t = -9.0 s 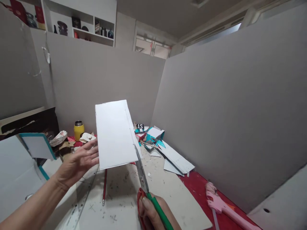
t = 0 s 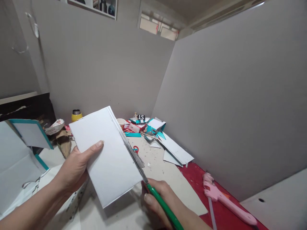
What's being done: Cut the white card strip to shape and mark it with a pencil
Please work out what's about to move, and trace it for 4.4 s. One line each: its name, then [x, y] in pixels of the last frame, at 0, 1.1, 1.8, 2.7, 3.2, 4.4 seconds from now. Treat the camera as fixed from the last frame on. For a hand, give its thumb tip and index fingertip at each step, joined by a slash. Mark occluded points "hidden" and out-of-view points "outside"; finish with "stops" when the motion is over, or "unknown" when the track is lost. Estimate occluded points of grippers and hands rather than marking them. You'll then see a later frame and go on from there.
white card strip: [106, 155] [110, 162] [103, 157] [97, 171] [99, 174] [95, 163]
large scissors with green and red handles: [146, 182] [146, 188] [151, 185] [148, 192] [148, 190] [144, 185]
left hand: [106, 143]/[103, 134] [108, 145]/[108, 141] [98, 141]/[101, 136] [103, 151]/[100, 144] [105, 150]/[103, 146] [96, 143]/[94, 135]
right hand: [143, 193]/[145, 204] [141, 193]/[144, 209] [151, 201]/[155, 207] [150, 209]/[155, 217] [151, 202]/[145, 222] [151, 194]/[146, 222]

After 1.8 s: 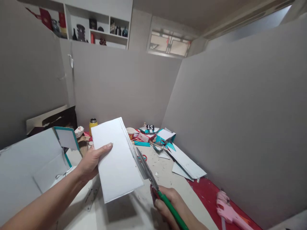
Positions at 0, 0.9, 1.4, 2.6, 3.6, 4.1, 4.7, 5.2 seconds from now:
white card strip: [117, 159] [113, 167] [115, 169] [112, 162] [124, 172] [127, 174] stops
large scissors with green and red handles: [156, 188] [153, 191] [152, 190] [148, 184] [150, 176] [150, 173] [149, 174] [149, 176]
left hand: [114, 146]/[115, 142] [118, 153]/[116, 148] [120, 153]/[117, 150] [113, 147]/[111, 141] [125, 156]/[117, 147] [125, 158]/[122, 153] stops
right hand: [154, 199]/[159, 208] [153, 202]/[158, 214] [153, 198]/[149, 217] [153, 189]/[149, 214] unknown

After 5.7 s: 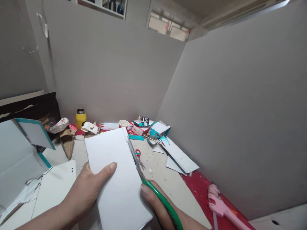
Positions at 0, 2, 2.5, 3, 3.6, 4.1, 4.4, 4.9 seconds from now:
white card strip: [118, 178] [119, 182] [122, 184] [122, 185] [123, 187] [123, 187] [124, 189] [121, 189]
large scissors with green and red handles: [144, 180] [145, 180] [146, 181] [147, 181] [147, 180] [146, 179] [148, 176] [152, 162]
left hand: [118, 160]/[111, 149] [118, 164]/[118, 157] [119, 167]/[116, 154] [119, 167]/[120, 156] [121, 171]/[121, 158] [122, 171]/[124, 160] [125, 175]/[126, 164] [123, 172]/[125, 164]

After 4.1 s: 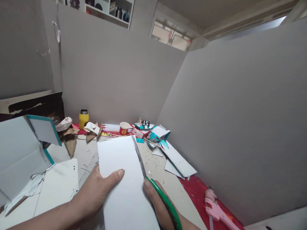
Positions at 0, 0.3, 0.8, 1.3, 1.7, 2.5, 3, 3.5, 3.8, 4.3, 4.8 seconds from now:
white card strip: [125, 184] [126, 186] [122, 186] [112, 171] [110, 173] [111, 174] [112, 172] [113, 172] [121, 178] [125, 198] [124, 205]
large scissors with green and red handles: [147, 178] [148, 175] [152, 162] [137, 167] [135, 168] [139, 163] [138, 162] [147, 155] [165, 164] [156, 174] [155, 181]
left hand: [125, 168]/[125, 159] [127, 172]/[127, 163] [125, 170]/[126, 163] [114, 159]/[116, 157] [112, 161]/[114, 159] [111, 161]/[113, 160] [113, 161]/[115, 156] [114, 159]/[115, 153] [122, 167]/[120, 157] [109, 151]/[114, 143] [111, 179]/[118, 170]
right hand: [142, 177]/[128, 179] [144, 175]/[133, 193] [147, 161]/[147, 180] [141, 172]/[142, 170] [140, 172]/[138, 168] [138, 175]/[139, 173] [144, 172]/[144, 166] [144, 163]/[147, 161] [143, 171]/[142, 169] [141, 186]/[145, 180] [139, 193]/[144, 183]

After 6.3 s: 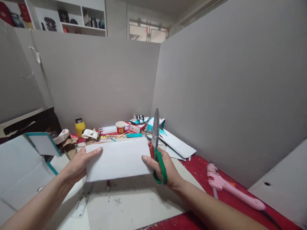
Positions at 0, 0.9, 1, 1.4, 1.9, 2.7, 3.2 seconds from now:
white card strip: [119, 159] [113, 161] [115, 166] [126, 181] [122, 177] [115, 169] [117, 170]
large scissors with green and red handles: [156, 148] [164, 163] [172, 155] [161, 159] [152, 158] [150, 185] [151, 187]
left hand: [104, 150]/[107, 146] [110, 157]/[111, 150] [112, 161]/[114, 152] [123, 170]/[124, 154] [124, 167]/[122, 154] [114, 156]/[111, 145] [114, 156]/[112, 146]
right hand: [143, 155]/[145, 153] [147, 161]/[145, 164] [152, 157]/[148, 160] [141, 167]/[147, 168] [139, 164]/[144, 166] [150, 197]/[144, 200] [150, 198]/[143, 201]

